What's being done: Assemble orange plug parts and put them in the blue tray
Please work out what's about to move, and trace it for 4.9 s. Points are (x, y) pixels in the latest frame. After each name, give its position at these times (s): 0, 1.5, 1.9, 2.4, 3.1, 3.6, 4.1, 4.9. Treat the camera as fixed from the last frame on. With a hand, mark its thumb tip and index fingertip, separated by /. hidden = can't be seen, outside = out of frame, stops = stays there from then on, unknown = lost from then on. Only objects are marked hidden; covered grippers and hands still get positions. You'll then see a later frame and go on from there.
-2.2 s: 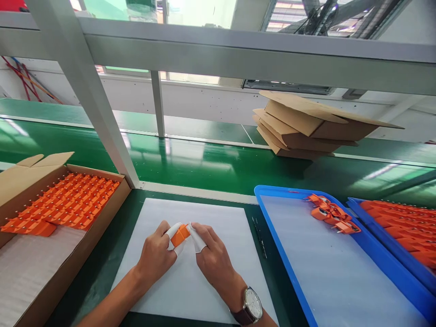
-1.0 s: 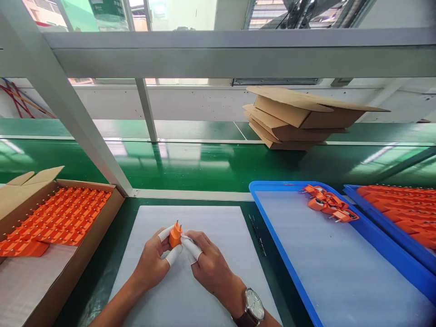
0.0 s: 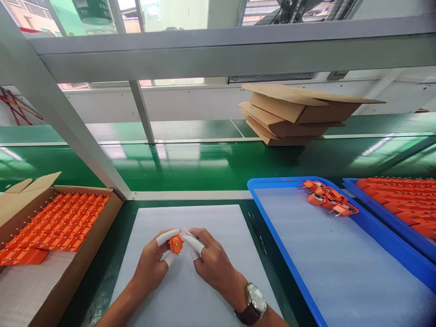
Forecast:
orange plug adapter: (176, 244) (177, 241) (178, 239) (177, 241) (174, 240) (170, 237) (172, 236) (183, 249)
small white wiping cloth: (189, 243) (202, 229) (202, 237) (189, 249) (199, 239) (200, 230) (206, 229) (206, 229)
left hand: (175, 251)/(180, 231) (176, 249)/(179, 232) (176, 249)/(179, 229) (179, 247)/(180, 225) (167, 254)/(175, 228) (165, 245)/(170, 222) (172, 244)/(172, 224) (182, 255)/(185, 230)
right hand: (199, 248)/(182, 233) (212, 239)/(195, 227) (203, 243)/(198, 233) (202, 251)/(184, 246) (200, 237)/(201, 228) (198, 245)/(189, 242) (196, 255)/(183, 239) (192, 247)/(183, 236)

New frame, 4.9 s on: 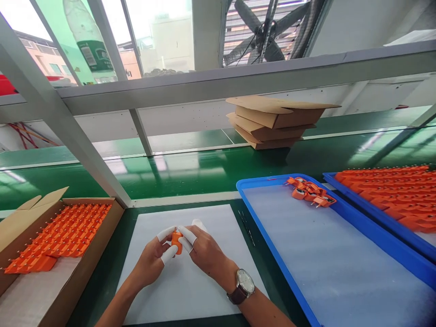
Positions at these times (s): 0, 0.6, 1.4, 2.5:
orange plug adapter: (177, 242) (173, 236) (171, 239) (158, 237)
left hand: (176, 246)/(179, 226) (174, 245)/(170, 223) (169, 246)/(166, 223) (156, 241)/(165, 233)
right hand: (184, 239)/(176, 230) (181, 243)/(177, 226) (185, 241)/(177, 227) (191, 259)/(177, 263)

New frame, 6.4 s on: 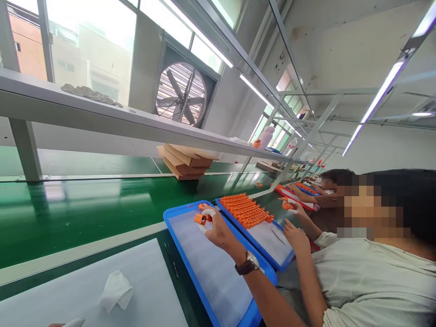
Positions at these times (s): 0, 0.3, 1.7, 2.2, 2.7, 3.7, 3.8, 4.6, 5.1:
orange plug adapter: (202, 220) (141, 282) (75, 317) (73, 309) (82, 301) (72, 320) (77, 316) outside outside
right hand: (201, 224)/(199, 217) (141, 297)/(138, 277) (78, 323)/(72, 315) (87, 323)/(71, 318) (91, 309)/(93, 285) (97, 318)/(75, 310) (97, 311)/(82, 299) (93, 318)/(77, 316) (91, 323)/(73, 323)

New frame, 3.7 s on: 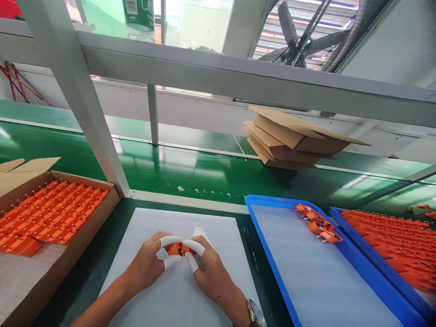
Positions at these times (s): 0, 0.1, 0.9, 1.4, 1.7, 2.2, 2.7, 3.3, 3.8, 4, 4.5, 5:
left hand: (177, 254)/(184, 242) (178, 255)/(183, 246) (177, 264)/(183, 247) (178, 264)/(182, 252) (177, 264)/(183, 251) (177, 262)/(178, 259) (175, 260)/(179, 258) (180, 259)/(182, 257) (179, 254)/(184, 241) (177, 247)/(181, 232) (182, 252)/(187, 234) (184, 252)/(188, 236)
right hand: (192, 259)/(180, 244) (192, 255)/(184, 239) (190, 258)/(182, 250) (189, 260)/(179, 252) (187, 260)/(179, 251) (190, 262)/(179, 254) (188, 261)/(178, 252) (188, 262)/(179, 251) (187, 254)/(182, 239) (192, 250)/(185, 238) (187, 250)/(183, 236) (188, 246)/(182, 237)

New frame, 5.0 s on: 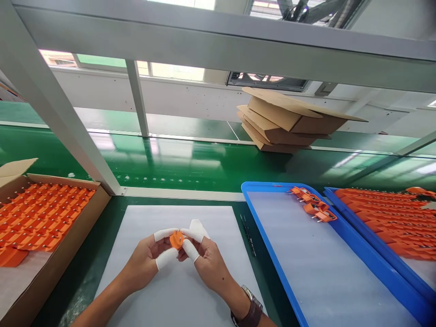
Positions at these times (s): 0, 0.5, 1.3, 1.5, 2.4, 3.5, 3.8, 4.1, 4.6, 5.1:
orange plug adapter: (177, 240) (171, 250) (174, 252) (174, 252) (174, 243) (175, 242) (175, 241) (173, 238) stops
small white wiping cloth: (198, 227) (198, 227) (198, 227) (198, 227) (195, 238) (188, 245) (190, 240) (187, 247) (183, 259) (182, 257)
left hand: (178, 248)/(183, 231) (173, 261)/(180, 243) (173, 257)/(169, 261) (174, 255)/(164, 264) (172, 249)/(178, 235) (171, 250)/(180, 234) (176, 250)/(179, 231) (174, 246)/(176, 229) (169, 244)/(173, 233) (169, 245)/(171, 234)
right hand: (182, 242)/(176, 232) (186, 256)/(174, 245) (185, 258)/(174, 250) (187, 258)/(175, 251) (205, 245)/(188, 235) (193, 252)/(180, 241) (197, 245)/(185, 233) (191, 250)/(179, 239) (188, 258)/(173, 250) (190, 256)/(174, 253)

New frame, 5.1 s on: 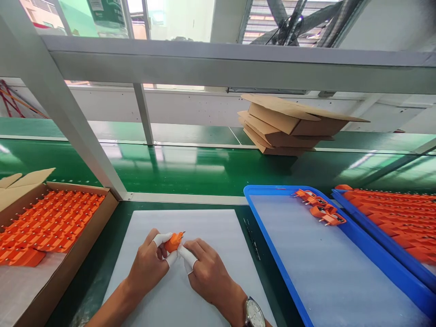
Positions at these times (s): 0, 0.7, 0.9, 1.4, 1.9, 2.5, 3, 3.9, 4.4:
orange plug adapter: (174, 242) (176, 236) (175, 238) (168, 234) (178, 244) (170, 236) (168, 237) (171, 241) (173, 243)
small white wiping cloth: (185, 258) (189, 251) (187, 255) (193, 245) (191, 245) (204, 235) (209, 244) (195, 239) (191, 247)
left hand: (173, 247)/(175, 237) (180, 245)/(182, 232) (180, 248)/(182, 234) (165, 226)/(176, 231) (183, 255)/(186, 234) (173, 245)/(173, 228) (167, 251)/(169, 228) (165, 261)/(174, 231) (175, 253)/(177, 229)
right hand: (193, 258)/(177, 255) (194, 252)/(181, 245) (192, 255)/(179, 247) (199, 247)/(188, 238) (197, 248)/(186, 240) (215, 244)/(203, 239) (218, 262)/(214, 246) (205, 245)/(190, 240) (191, 249)/(176, 242)

